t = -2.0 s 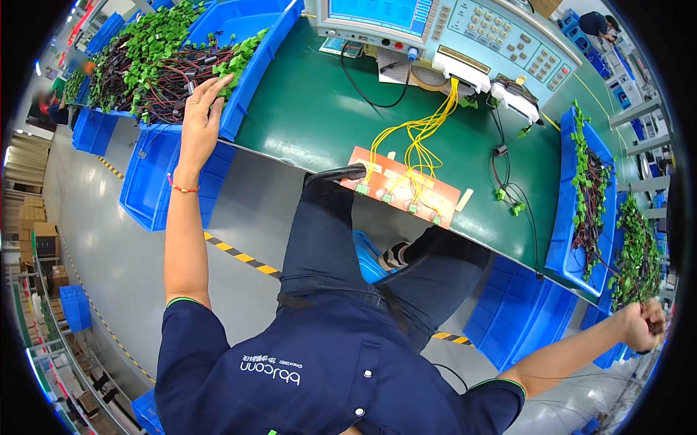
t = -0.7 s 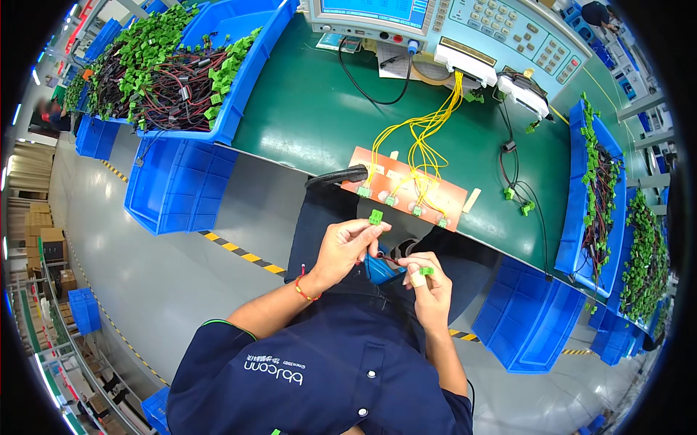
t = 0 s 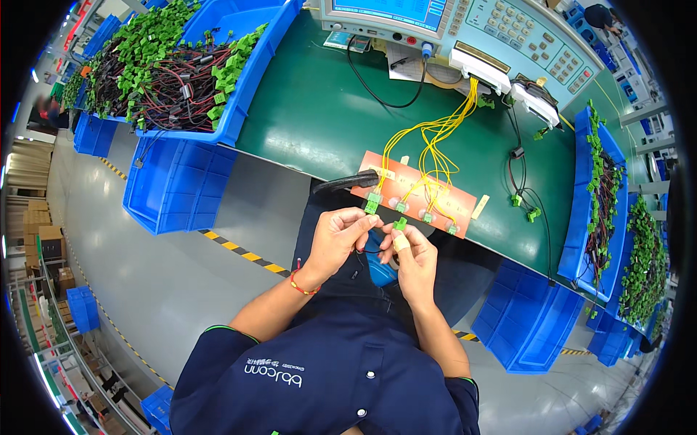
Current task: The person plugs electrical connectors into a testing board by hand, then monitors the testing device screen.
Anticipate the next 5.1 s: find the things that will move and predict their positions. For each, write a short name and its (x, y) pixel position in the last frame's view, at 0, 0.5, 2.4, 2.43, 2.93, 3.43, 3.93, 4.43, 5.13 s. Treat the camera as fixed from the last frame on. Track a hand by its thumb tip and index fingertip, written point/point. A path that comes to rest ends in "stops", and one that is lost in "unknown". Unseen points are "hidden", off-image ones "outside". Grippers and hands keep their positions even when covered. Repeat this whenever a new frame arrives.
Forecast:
black and red wire harness with green connectors: (377, 248) (372, 245) (387, 244) (388, 245) (400, 248) (404, 247) (400, 246) (400, 247) (389, 257)
left hand: (373, 216)/(381, 224) (374, 213)/(380, 221) (371, 257)/(363, 231) (370, 251)/(355, 217) (413, 251)/(423, 250) (410, 223)/(423, 239) (410, 226)/(425, 234) (412, 223)/(425, 228) (364, 248)/(358, 234)
right hand: (394, 232)/(383, 231) (397, 225)/(381, 235) (423, 258)/(419, 246) (419, 258)/(416, 248) (427, 268)/(423, 257) (442, 269)/(435, 262) (445, 254)/(442, 254) (448, 251)/(430, 262) (447, 246)/(442, 266)

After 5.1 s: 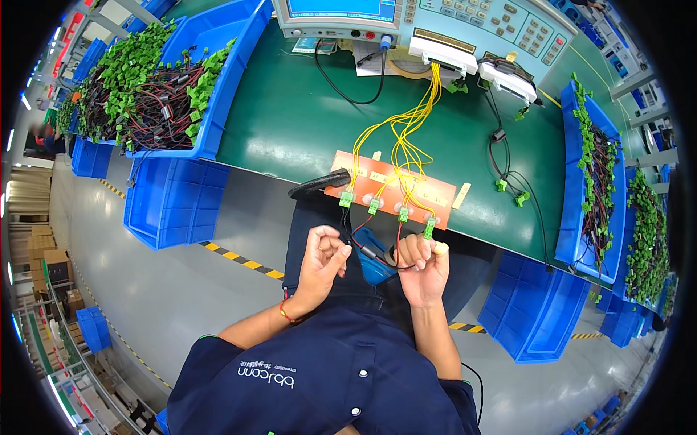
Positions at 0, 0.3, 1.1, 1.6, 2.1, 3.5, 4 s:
black and red wire harness with green connectors: (372, 254) (373, 254) (372, 245) (373, 244) (381, 255) hidden (356, 269)
black and red wire harness with green connectors: hidden hidden hidden hidden hidden (637, 223) (435, 270)
left hand: (348, 248)/(342, 234) (362, 255)/(367, 251) (368, 262)/(379, 281) (340, 226)/(339, 209) (356, 220)/(365, 234) unknown
right hand: (432, 239)/(428, 259) (434, 239)/(433, 257) (416, 300)/(408, 285) (427, 295)/(409, 295) (411, 246)/(398, 229) (643, 222)/(642, 217) (449, 281)/(444, 263)

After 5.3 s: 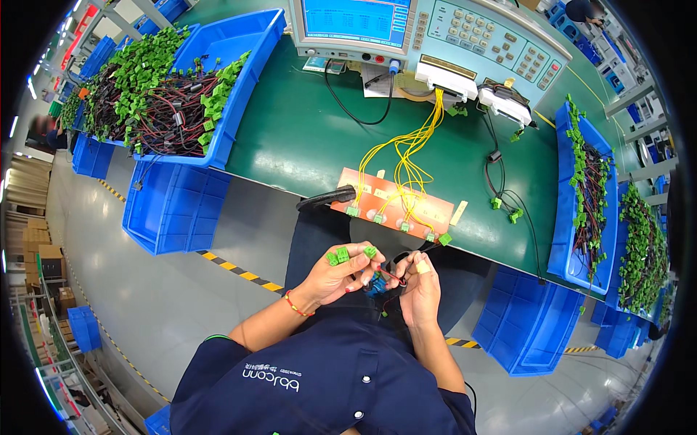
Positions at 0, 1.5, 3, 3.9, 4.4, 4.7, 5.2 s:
black and red wire harness with green connectors: (339, 258) (325, 242) (336, 279) (350, 300) (350, 298) (349, 277) (308, 252)
black and red wire harness with green connectors: (396, 274) (359, 254) (369, 269) (373, 262) stops
left hand: (365, 254)/(383, 257) (347, 228)/(358, 236) (354, 282)/(365, 277) (369, 312)/(376, 316) (372, 313)/(380, 318) (375, 285)/(387, 290) (328, 243)/(342, 240)
right hand: (421, 256)/(411, 264) (368, 272)/(370, 266) (403, 247)/(395, 245) (422, 254)/(414, 249) (426, 252)/(415, 250) (416, 289)/(402, 286) (423, 289)/(414, 285)

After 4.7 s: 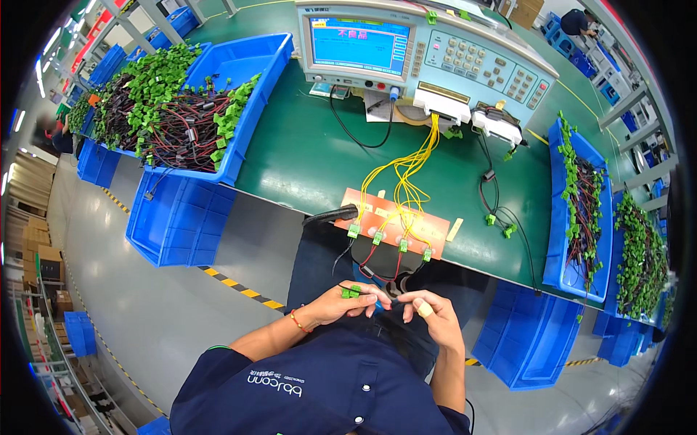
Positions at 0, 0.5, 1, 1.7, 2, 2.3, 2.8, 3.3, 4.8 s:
black and red wire harness with green connectors: (351, 291) (311, 268) (343, 247) (348, 291) (340, 289) (338, 283) (340, 291) (330, 302) (316, 261)
black and red wire harness with green connectors: (375, 274) (377, 274) (382, 286) (361, 287) (353, 283) (350, 277) (352, 280) (338, 287) (321, 249)
black and red wire harness with green connectors: hidden hidden hidden (582, 250) (576, 242) (613, 266) (501, 320) (372, 285) (358, 278)
left hand: (376, 298)/(387, 304) (331, 259)/(344, 256) (366, 241)/(382, 252) (380, 298)/(387, 298) (370, 289)/(378, 295) (368, 280)/(378, 289) (373, 280)/(392, 273) (362, 291)/(371, 267) (336, 249)/(351, 240)
right hand: (415, 303)/(401, 300) (421, 302)/(412, 298) (411, 273)/(400, 258) (579, 247)/(586, 242) (577, 241)/(576, 241) (633, 264)/(632, 257) (519, 334)/(515, 317) (375, 293)/(375, 297) (360, 301)/(349, 285)

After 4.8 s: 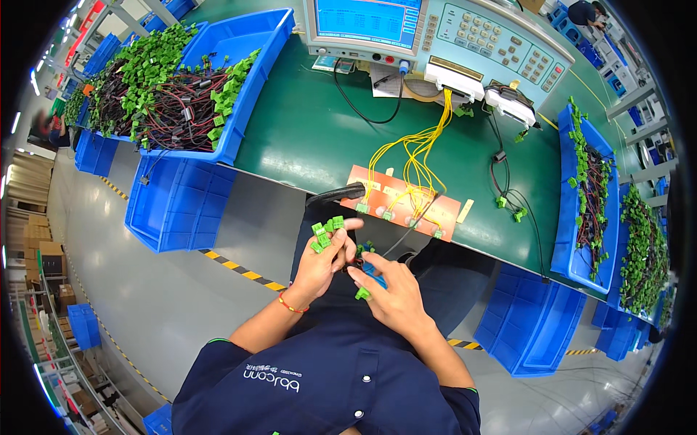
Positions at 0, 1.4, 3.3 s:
black and red wire harness with green connectors: (320, 243) (323, 234) (346, 274)
black and red wire harness with green connectors: (326, 229) (330, 223) (352, 269)
black and red wire harness with green connectors: (365, 261) (364, 245) (371, 263)
left hand: (341, 230)/(357, 220) (345, 222)/(357, 231) (365, 279)/(373, 285)
right hand: (367, 285)/(356, 269) (383, 234)/(369, 234) (412, 284)/(404, 267)

